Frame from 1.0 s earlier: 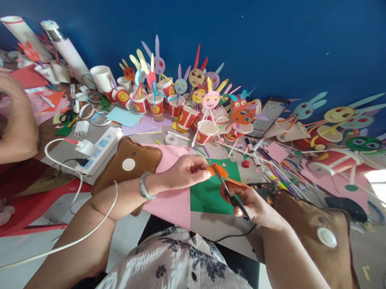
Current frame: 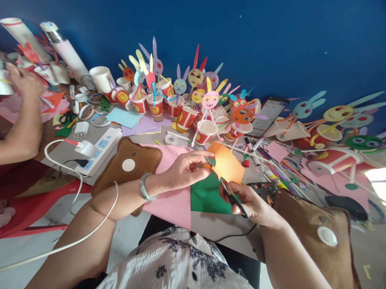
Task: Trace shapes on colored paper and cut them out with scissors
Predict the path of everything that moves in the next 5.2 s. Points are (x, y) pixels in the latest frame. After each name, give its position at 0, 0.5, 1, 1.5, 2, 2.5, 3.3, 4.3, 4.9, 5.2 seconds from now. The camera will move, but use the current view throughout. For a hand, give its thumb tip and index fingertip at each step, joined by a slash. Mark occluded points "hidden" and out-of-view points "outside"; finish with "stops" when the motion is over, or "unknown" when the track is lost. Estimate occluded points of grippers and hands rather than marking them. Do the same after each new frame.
black-handled scissors: (229, 192) (225, 190) (227, 180) (255, 165) (234, 177) (234, 178) (269, 172) (245, 171) (233, 177) (230, 180)
orange paper sheet: (226, 163) (214, 162) (250, 169) stops
small orange paper cutout: hidden hidden (205, 161) (209, 166) (216, 183) (218, 184) hidden (227, 172) (217, 185) (215, 188)
left hand: (210, 171)/(207, 173) (209, 168)/(200, 172) (210, 163)/(204, 168) (214, 169)/(207, 168) (219, 185)/(212, 185) (222, 188)/(212, 185) (208, 199)/(207, 185) (201, 171)/(196, 174) (221, 193)/(213, 186) (219, 192)/(211, 189)
right hand: (232, 209)/(227, 202) (229, 204)/(226, 200) (235, 200)/(228, 197) (231, 173)/(242, 179) (216, 186)/(227, 187) (217, 188)/(226, 187) (246, 170)/(258, 175) (226, 174)/(238, 177) (215, 188)/(227, 188) (214, 191)/(224, 190)

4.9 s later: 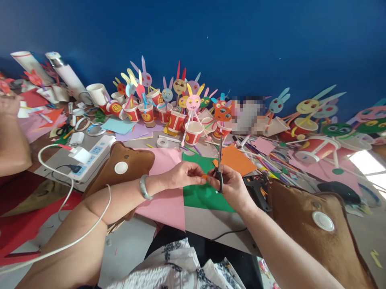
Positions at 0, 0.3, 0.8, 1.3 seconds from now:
small orange paper cutout: (206, 177) (205, 181) (200, 164) (205, 173)
left hand: (210, 183)/(203, 180) (209, 184)/(202, 182) (204, 165)/(200, 168) (209, 175)/(203, 176)

